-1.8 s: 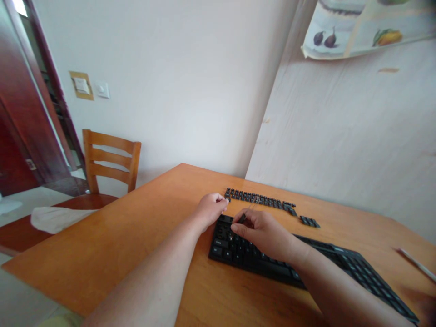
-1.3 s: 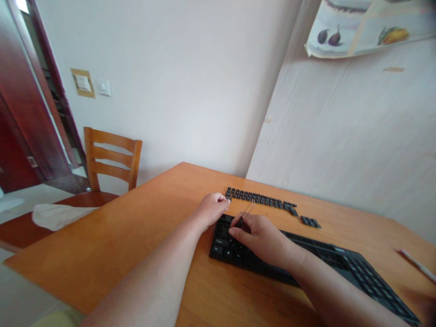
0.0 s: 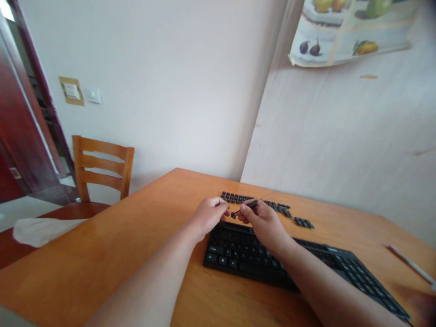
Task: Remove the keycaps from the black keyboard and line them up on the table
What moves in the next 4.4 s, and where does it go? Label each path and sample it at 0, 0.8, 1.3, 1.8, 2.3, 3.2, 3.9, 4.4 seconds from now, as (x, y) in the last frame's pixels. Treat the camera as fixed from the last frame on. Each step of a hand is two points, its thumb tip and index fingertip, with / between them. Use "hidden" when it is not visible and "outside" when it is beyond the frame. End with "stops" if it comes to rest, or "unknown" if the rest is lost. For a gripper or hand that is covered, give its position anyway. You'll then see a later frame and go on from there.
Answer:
black wire keycap puller: (251, 205) (256, 205) (248, 213) (246, 198) (237, 199) (242, 191) (253, 221) (246, 229)
black keycap: (234, 215) (232, 211) (234, 214) (237, 204) (229, 205) stops
left hand: (230, 205)/(230, 211) (232, 208)/(231, 208) (235, 208)/(233, 207) (215, 197)/(215, 200) (215, 197)/(216, 200) (216, 197)/(217, 200) (225, 203)/(226, 207) (227, 205)/(228, 210)
right hand: (241, 205)/(241, 208) (249, 202)/(243, 207) (237, 214)/(236, 212) (240, 207)/(240, 206) (233, 207)/(233, 206) (236, 194)/(236, 200) (243, 223)/(243, 225) (234, 235)/(236, 238)

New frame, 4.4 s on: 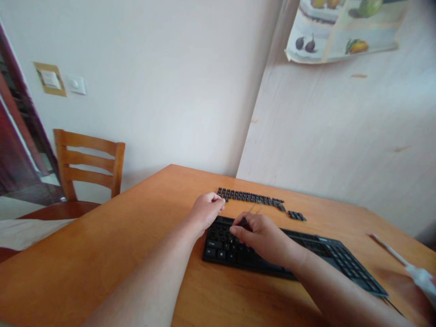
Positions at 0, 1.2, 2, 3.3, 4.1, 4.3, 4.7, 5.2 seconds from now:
black wire keycap puller: (243, 223) (242, 221) (253, 211) (249, 218) (239, 195) stops
black keycap: hidden (232, 242) (235, 218) (235, 219) (233, 201) stops
left hand: (225, 201)/(225, 206) (233, 210)/(232, 214) (237, 213)/(236, 212) (240, 215)/(234, 207) (215, 192)/(214, 194) stops
right hand: (232, 229)/(234, 232) (231, 223)/(235, 231) (242, 209)/(242, 213) (239, 222)/(234, 221) (236, 202)/(236, 202) stops

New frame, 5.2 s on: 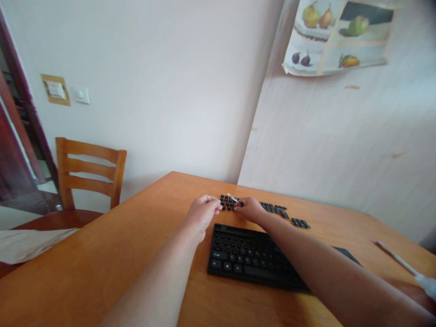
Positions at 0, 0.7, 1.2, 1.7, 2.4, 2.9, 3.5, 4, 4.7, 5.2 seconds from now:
black wire keycap puller: (239, 203) (256, 197) (262, 224) (254, 235) (258, 225) (262, 221) (262, 223) (263, 219) (250, 202) (246, 203)
black keycap: hidden hidden hidden hidden (247, 248) (246, 227) (246, 224) (248, 220) (243, 209) (239, 209)
left hand: (220, 202)/(220, 204) (222, 204)/(223, 207) (231, 210)/(231, 213) (234, 213)/(232, 217) (240, 223)/(239, 225) (250, 224)/(245, 223) (247, 221)/(244, 217) (237, 210)/(236, 211) (227, 205)/(226, 209) (228, 206)/(228, 209)
right hand: (236, 210)/(236, 209) (249, 192)/(245, 201) (250, 232)/(250, 233) (243, 243)/(245, 246) (247, 226)/(249, 237) (252, 221)/(251, 225) (251, 225)/(247, 219) (251, 222)/(249, 219) (244, 211)/(244, 209) (241, 211)/(240, 210)

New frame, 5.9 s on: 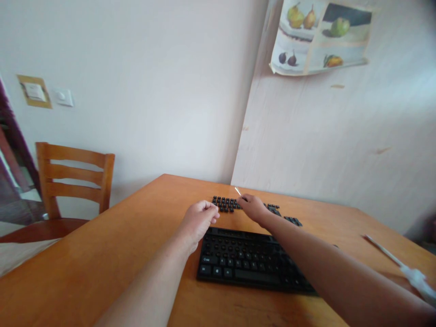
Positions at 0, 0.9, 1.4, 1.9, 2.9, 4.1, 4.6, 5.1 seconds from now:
black wire keycap puller: (243, 197) (256, 232) (253, 239) (250, 239) (254, 235) (264, 227) (256, 234) (258, 224)
black keycap: hidden hidden hidden hidden (245, 257) (237, 229) (240, 231) (244, 223)
left hand: (219, 208)/(219, 212) (229, 216)/(227, 221) (229, 216)/(228, 222) (229, 218)/(228, 223) (234, 227)/(233, 229) (240, 230)/(237, 224) (242, 229)/(240, 224) (232, 219)/(232, 216)
right hand: (239, 201)/(238, 206) (247, 240)/(247, 241) (245, 247)/(244, 249) (242, 248)/(242, 249) (245, 235)/(247, 243) (256, 224)/(248, 225) (246, 236)/(242, 233) (247, 226)/(245, 223)

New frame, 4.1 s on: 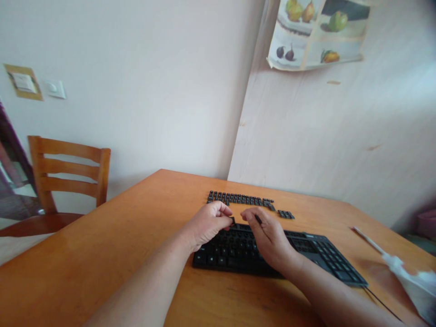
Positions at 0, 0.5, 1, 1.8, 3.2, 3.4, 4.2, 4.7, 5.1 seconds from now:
black wire keycap puller: (257, 218) (249, 225) (252, 216) (240, 199) (254, 198) (260, 208) (251, 231) (251, 227) (258, 220)
black keycap: (232, 221) (234, 223) (238, 215) (234, 205) stops
left hand: (234, 221)/(232, 216) (236, 220)/(234, 216) (226, 211)/(226, 208) (213, 201)/(212, 205) (217, 204)/(217, 208) (221, 205)/(221, 209) (231, 214)/(229, 218) (235, 221)/(234, 224) (235, 225)/(235, 226)
right hand: (249, 215)/(242, 217) (239, 227)/(236, 224) (241, 218)/(240, 216) (237, 206)/(236, 205) (250, 189)/(245, 199) (255, 197)/(252, 208) (243, 238)/(244, 240) (242, 234)/(244, 238) (248, 222)/(249, 231)

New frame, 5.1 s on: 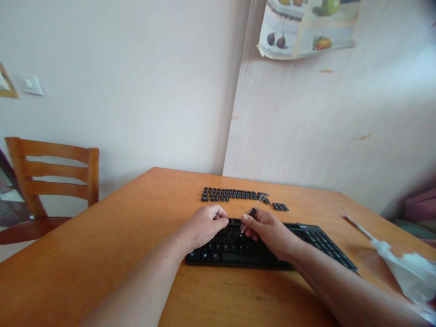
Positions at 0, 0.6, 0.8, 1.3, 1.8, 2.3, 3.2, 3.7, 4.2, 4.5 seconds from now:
black wire keycap puller: (251, 214) (249, 222) (250, 222) (249, 226) (250, 219) (249, 219) (239, 195) (237, 195) (238, 196) (242, 189)
black keycap: (241, 236) (232, 223) (232, 220) (232, 220) (231, 220) (233, 220) (234, 201) stops
left hand: (228, 221)/(228, 222) (234, 221)/(232, 220) (231, 219)/(229, 218) (230, 218)/(229, 217) (232, 219)/(230, 218) (232, 216)/(229, 215) (212, 196)/(210, 200) stops
right hand: (242, 217)/(243, 226) (238, 224)/(237, 220) (240, 222)/(237, 220) (241, 223)/(232, 215) (240, 221)/(235, 214) (240, 220)/(236, 218) (236, 201)/(235, 201) (235, 201)/(233, 201) (235, 201)/(234, 201) (238, 192)/(238, 195)

